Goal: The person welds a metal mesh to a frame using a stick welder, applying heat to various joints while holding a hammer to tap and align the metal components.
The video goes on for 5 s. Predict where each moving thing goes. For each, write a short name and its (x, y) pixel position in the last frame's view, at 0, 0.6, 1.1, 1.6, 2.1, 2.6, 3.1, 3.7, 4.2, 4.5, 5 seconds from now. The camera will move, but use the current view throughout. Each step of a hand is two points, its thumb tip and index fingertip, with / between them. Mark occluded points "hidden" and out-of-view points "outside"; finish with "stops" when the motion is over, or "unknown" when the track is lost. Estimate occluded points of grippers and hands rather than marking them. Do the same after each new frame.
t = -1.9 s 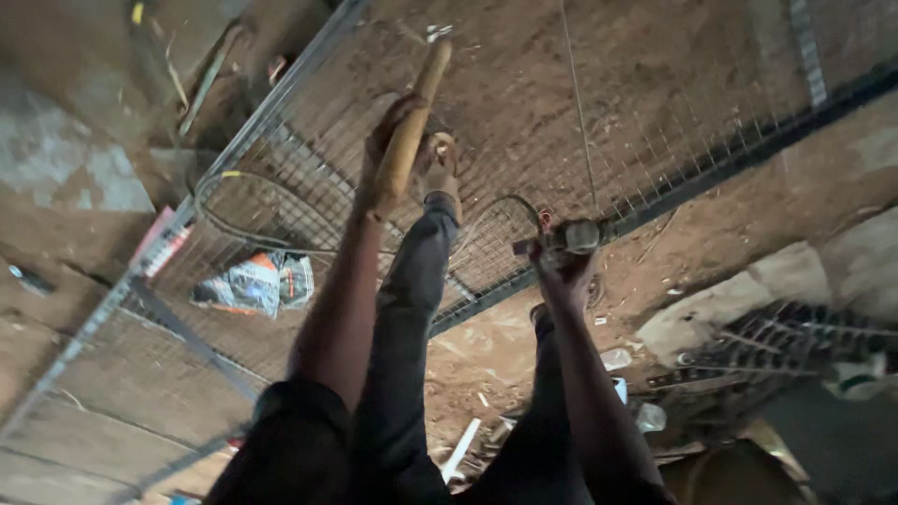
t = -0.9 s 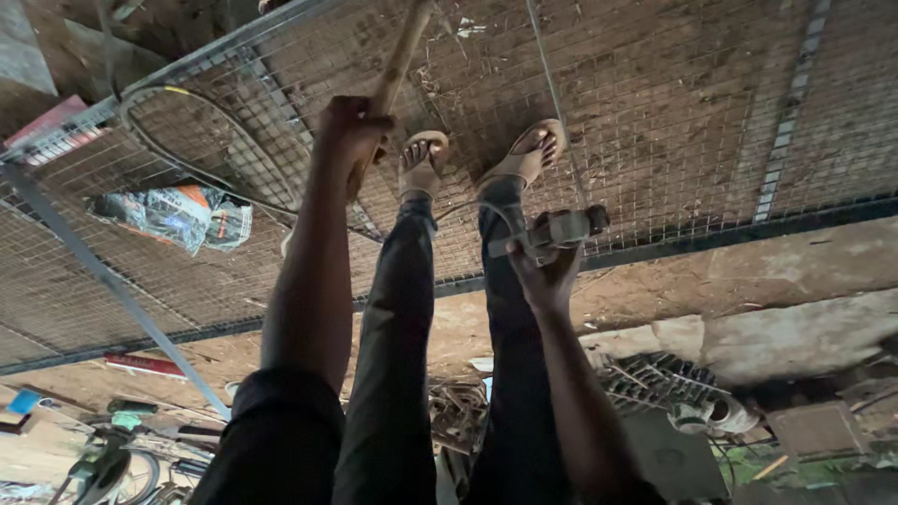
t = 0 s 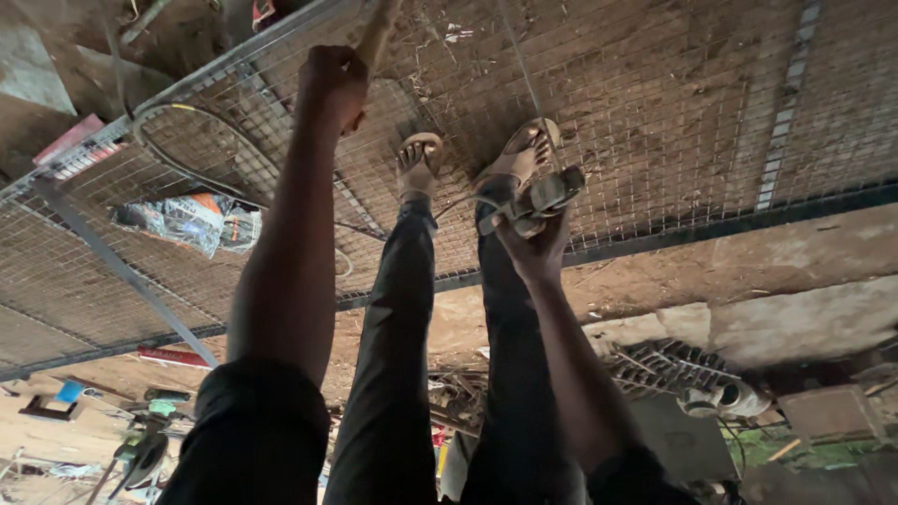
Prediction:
wooden-handled hammer: (369, 49) (378, 29) (345, 42) (357, 38) (353, 35) (345, 31) (352, 36) (357, 36) (356, 35) (356, 34) (366, 30)
welding electrode holder with rod and cable: (540, 202) (523, 153) (508, 155) (524, 147) (499, 114) (491, 81) (481, 87) (473, 79) (492, 82) (481, 82) (511, 114)
left hand: (358, 58)/(365, 67) (368, 44)/(347, 41) (329, 73)/(335, 85) (344, 67)/(334, 66) (340, 57)/(334, 63) (346, 55)/(329, 64) (343, 55)/(330, 64) (348, 59)/(333, 63) (354, 61)/(333, 63) (362, 59)/(340, 62) (358, 55)/(343, 65)
right hand: (498, 221)/(534, 193) (478, 189)/(522, 148) (453, 188)/(503, 160) (477, 188)/(521, 154) (462, 139)/(492, 114) (451, 124)/(466, 110) (448, 116)/(470, 96) (435, 113)/(463, 94) (445, 118)/(473, 91) (440, 106)/(466, 87) (515, 88)/(507, 97)

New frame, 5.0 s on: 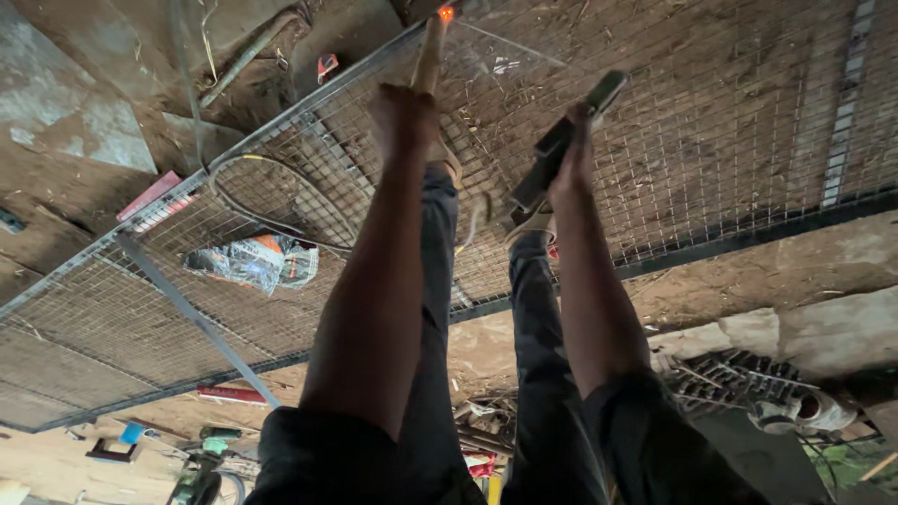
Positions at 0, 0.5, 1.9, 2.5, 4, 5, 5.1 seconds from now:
welding electrode holder with rod and cable: (568, 133) (535, 120) (516, 130) (561, 137) hidden (545, 68) (565, 86)
right hand: (573, 107)/(562, 117) (500, 156)/(525, 133) (487, 166)/(519, 136) (529, 135)/(547, 127) (510, 52)/(520, 34) (512, 87)/(541, 58) (523, 122)/(568, 88)

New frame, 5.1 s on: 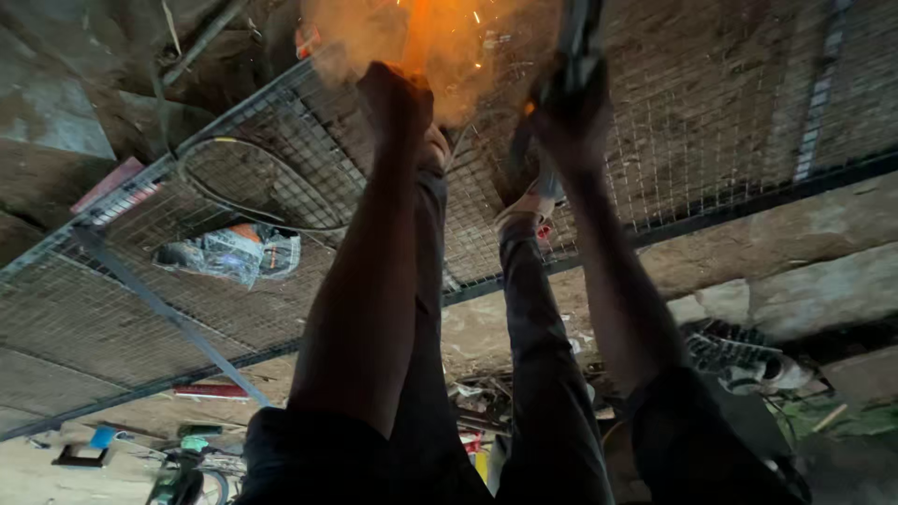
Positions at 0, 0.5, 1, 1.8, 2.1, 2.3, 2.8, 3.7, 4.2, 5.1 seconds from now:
wooden-handled hammer: (415, 48) (411, 54) (409, 51) (407, 46) (409, 47) (408, 45) (411, 39) (420, 101) (336, 135) (329, 122)
welding electrode holder with rod and cable: (570, 63) (546, 88) (540, 81) (561, 93) (563, 95) (562, 98) (551, 98) (572, 166) (498, 157) (457, 140)
left hand: (415, 72)/(399, 76) (413, 86)/(394, 85) (395, 69)/(373, 63) (398, 61)/(376, 65) (407, 67)/(388, 63) (402, 69)/(383, 62) (388, 60)/(384, 47) (429, 125)/(412, 127) (333, 160)/(331, 168) (327, 157)/(320, 161)
right hand: (525, 101)/(572, 65) (507, 115)/(530, 91) (506, 119)/(531, 99) (544, 94)/(552, 86) (546, 94)/(553, 86) (550, 96)/(556, 81) (539, 96)/(542, 88) (527, 199)/(578, 164) (462, 194)/(509, 155) (426, 172)/(454, 148)

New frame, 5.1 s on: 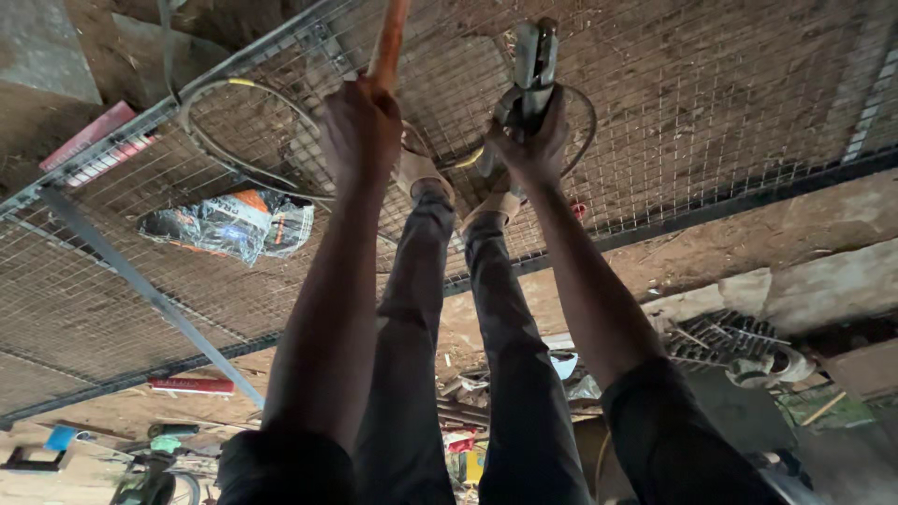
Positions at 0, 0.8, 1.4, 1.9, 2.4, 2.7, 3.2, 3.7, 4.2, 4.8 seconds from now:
wooden-handled hammer: (387, 50) (394, 26) (392, 26) (390, 26) (392, 27) (401, 30) (416, 33) (356, 113) (310, 96) (333, 66)
welding electrode holder with rod and cable: (533, 81) (520, 66) (515, 65) (519, 63) (521, 57) (514, 59) (527, 133) (506, 149) (445, 144) (453, 112)
left hand: (382, 93)/(370, 100) (383, 45)/(370, 41) (386, 52)/(365, 50) (392, 56)/(367, 51) (389, 51)/(368, 49) (389, 54)/(371, 48) (417, 36)/(423, 53) (356, 136)/(359, 138) (306, 118)/(296, 118) (325, 101)/(317, 103)
right hand: (492, 120)/(529, 91) (478, 105)/(511, 78) (477, 109)/(536, 73) (486, 118)/(498, 90) (479, 120)/(512, 85) (478, 126)/(524, 86) (478, 167)/(539, 135) (466, 181)/(522, 147) (416, 176)/(453, 140) (425, 148)/(456, 113)

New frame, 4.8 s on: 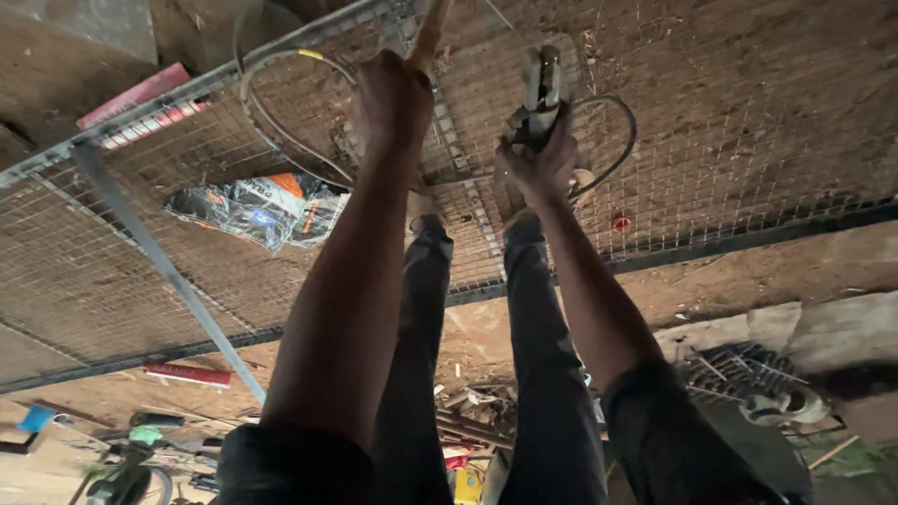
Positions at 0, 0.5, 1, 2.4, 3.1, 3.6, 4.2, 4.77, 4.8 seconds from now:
wooden-handled hammer: (428, 38) (430, 38) (429, 34) (435, 30) (436, 32) (445, 33) (437, 52) (444, 124) (445, 123)
welding electrode holder with rod and cable: (540, 101) (536, 85) (538, 83) (546, 70) (531, 70) (512, 79) (510, 142) (595, 178) (596, 178)
left hand: (414, 74)/(402, 76) (418, 69)/(407, 67) (417, 61)/(403, 47) (424, 53)/(409, 47) (405, 54)/(398, 52) (431, 62)/(421, 65) (434, 70)/(414, 67) (438, 183)/(422, 168) (437, 188)/(424, 172)
right hand: (503, 137)/(544, 102) (497, 119)/(528, 98) (499, 121)/(527, 102) (510, 108)/(548, 80) (495, 106)/(534, 82) (490, 114)/(526, 86) (499, 158)/(530, 132) (552, 206)/(605, 177) (553, 208)/(608, 179)

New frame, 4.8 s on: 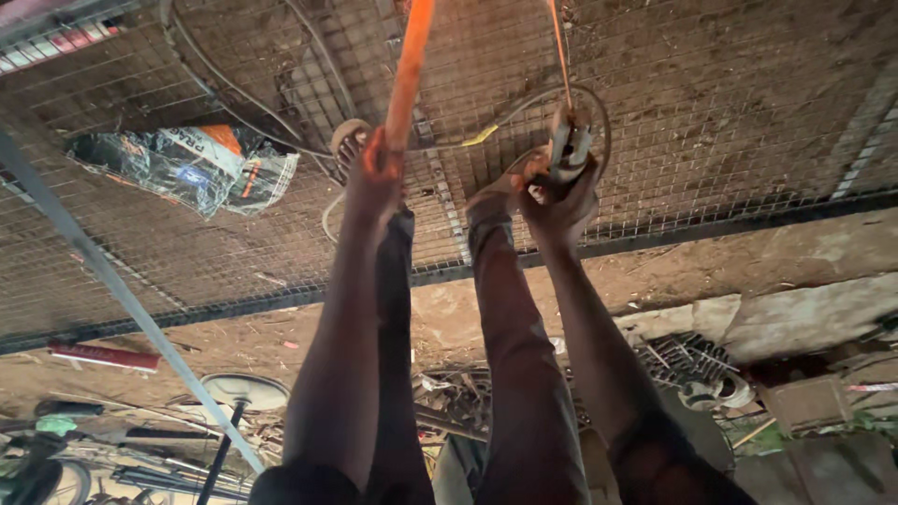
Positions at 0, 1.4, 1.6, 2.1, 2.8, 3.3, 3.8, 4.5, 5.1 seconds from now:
wooden-handled hammer: (407, 77) (303, 32) (306, 35) (303, 38) (308, 33) (307, 35) (310, 36) (295, 25) (315, 4)
welding electrode holder with rod and cable: (567, 147) (400, 70) (395, 68) (386, 71) (380, 64) (387, 66) (391, 58) (404, 48) (423, 61)
left hand: (396, 150)/(381, 133) (304, 53)/(292, 49) (305, 55)/(287, 48) (303, 54)/(278, 43) (314, 51)/(292, 42) (305, 50)/(284, 45) (308, 49)/(287, 44) (296, 30)/(282, 30) (308, 25)/(299, 18)
right hand: (520, 178)/(580, 149) (404, 109)/(418, 60) (408, 108)/(424, 62) (397, 105)/(404, 61) (391, 106)/(403, 62) (388, 111)/(404, 72) (386, 105)/(398, 70) (403, 83)/(416, 44) (408, 93)/(432, 53)

